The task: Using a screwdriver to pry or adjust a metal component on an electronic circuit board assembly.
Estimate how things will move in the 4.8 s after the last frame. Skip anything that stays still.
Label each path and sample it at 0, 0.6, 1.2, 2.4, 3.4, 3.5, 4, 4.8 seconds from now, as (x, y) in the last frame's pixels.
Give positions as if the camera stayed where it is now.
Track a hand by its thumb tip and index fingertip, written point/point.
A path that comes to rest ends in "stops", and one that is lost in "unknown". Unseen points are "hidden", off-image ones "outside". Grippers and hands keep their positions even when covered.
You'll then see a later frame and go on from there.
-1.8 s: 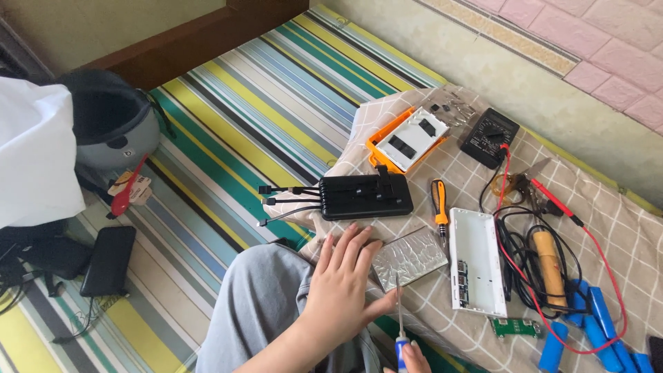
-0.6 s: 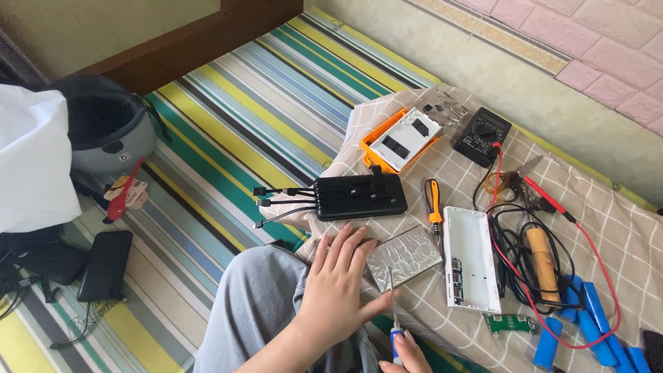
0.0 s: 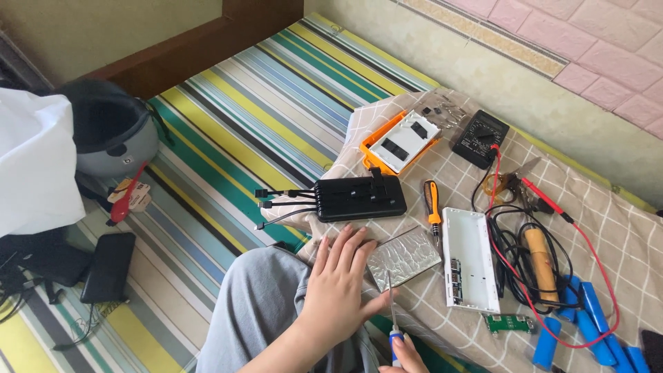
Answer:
blue and grey screwdriver: (396, 335) (392, 325) (393, 332) (398, 332) (402, 332) (399, 327) (395, 317) (395, 317)
right hand: (380, 368)/(389, 348) (377, 361)/(390, 336) (379, 368)/(382, 360) (384, 367)/(387, 357) (392, 370)/(388, 365) (390, 362)/(388, 356) (379, 349)/(379, 340) (386, 346)/(385, 332)

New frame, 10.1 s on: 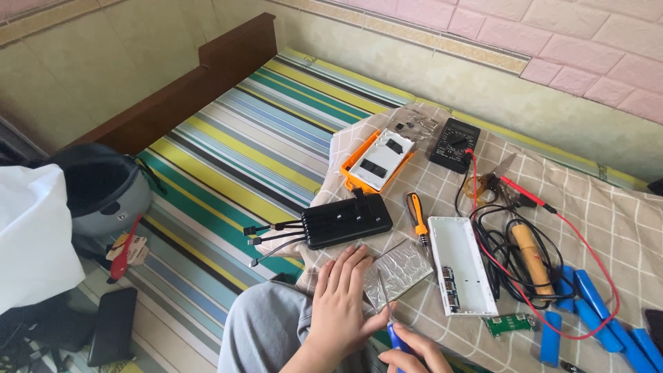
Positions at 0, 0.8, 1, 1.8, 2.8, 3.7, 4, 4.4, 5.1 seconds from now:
blue and grey screwdriver: (393, 329) (394, 329) (396, 332) (398, 332) (399, 330) (426, 339) (455, 341) (445, 338) (455, 339)
left hand: (396, 304)/(369, 258) (395, 303)/(370, 257) (393, 303)/(370, 257) (395, 303)/(371, 258) (398, 303)/(371, 257) (399, 307)/(375, 258) (402, 303)/(385, 261) (406, 305)/(385, 264) (408, 307)/(392, 263)
right hand: (390, 366)/(382, 357) (389, 365)/(382, 356) (393, 366)/(385, 358) (397, 366)/(387, 356) (396, 364)/(389, 356) (413, 365)/(441, 362) (434, 367)/(465, 364) (463, 351)/(467, 338) (444, 347)/(460, 342)

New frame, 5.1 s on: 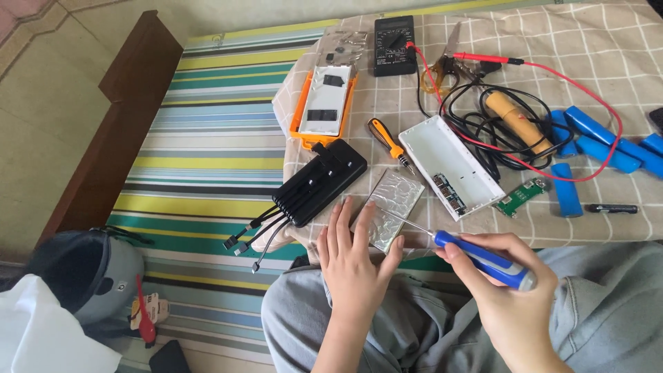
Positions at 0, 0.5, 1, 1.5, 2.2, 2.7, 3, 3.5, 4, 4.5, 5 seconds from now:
blue and grey screwdriver: (456, 246) (451, 244) (448, 244) (447, 242) (446, 242) (443, 243) (441, 242) (446, 242) (442, 241) (440, 241) (432, 237)
right hand: (448, 257)/(462, 246) (445, 254)/(457, 245) (440, 258)/(454, 247) (438, 256)/(454, 245) (436, 257)/(454, 246) (434, 258)/(452, 246) (430, 258)/(451, 248) (436, 257)/(456, 247) (432, 258)/(455, 250) (429, 256)/(450, 249) (419, 251)/(440, 244)

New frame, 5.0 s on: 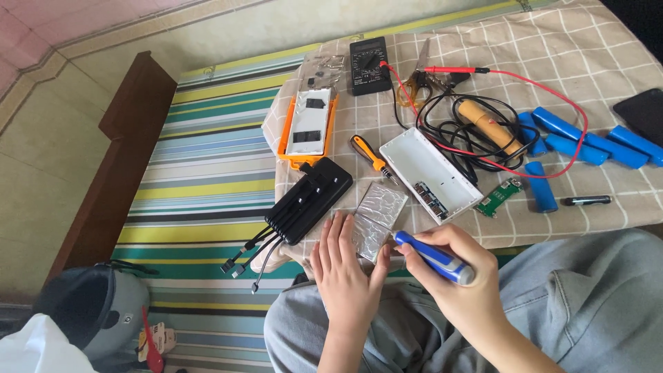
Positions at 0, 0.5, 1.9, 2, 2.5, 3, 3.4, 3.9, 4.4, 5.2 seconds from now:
blue and grey screwdriver: (413, 245) (427, 251) (423, 265) (423, 265) (422, 261) (421, 249) (431, 252) (433, 253) (425, 253) (429, 257)
right hand: (403, 259)/(422, 250) (418, 268)/(437, 258) (412, 279)/(430, 269) (411, 279)/(430, 267) (412, 273)/(433, 269) (412, 260)/(431, 255) (421, 265)/(438, 259) (424, 266)/(443, 259) (414, 266)/(432, 260) (417, 266)/(430, 252)

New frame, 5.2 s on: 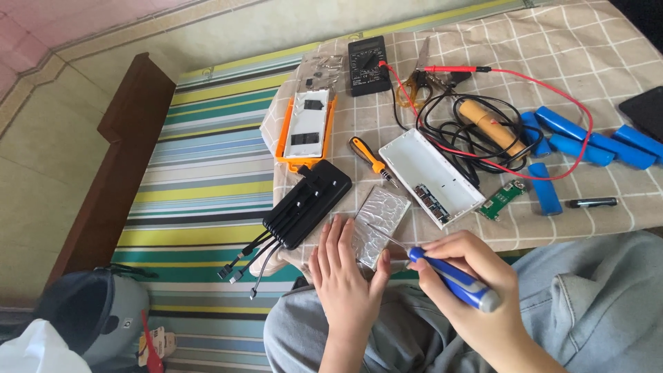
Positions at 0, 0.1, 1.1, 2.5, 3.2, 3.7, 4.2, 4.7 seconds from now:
blue and grey screwdriver: (429, 262) (432, 265) (430, 265) (425, 266) (406, 271) (413, 274) (424, 261) (434, 254)
left hand: (389, 252)/(348, 223) (389, 252)/(348, 223) (390, 253)/(349, 224) (388, 253)/(347, 223) (387, 253)/(348, 223) (388, 254)/(347, 223) (381, 255)/(341, 216) (391, 233)/(358, 212)
right hand: (417, 271)/(429, 257) (421, 276)/(431, 263) (419, 277)/(433, 267) (413, 281)/(425, 267) (396, 280)/(408, 268) (401, 284)/(408, 270) (415, 270)/(422, 261) (425, 264)/(433, 257)

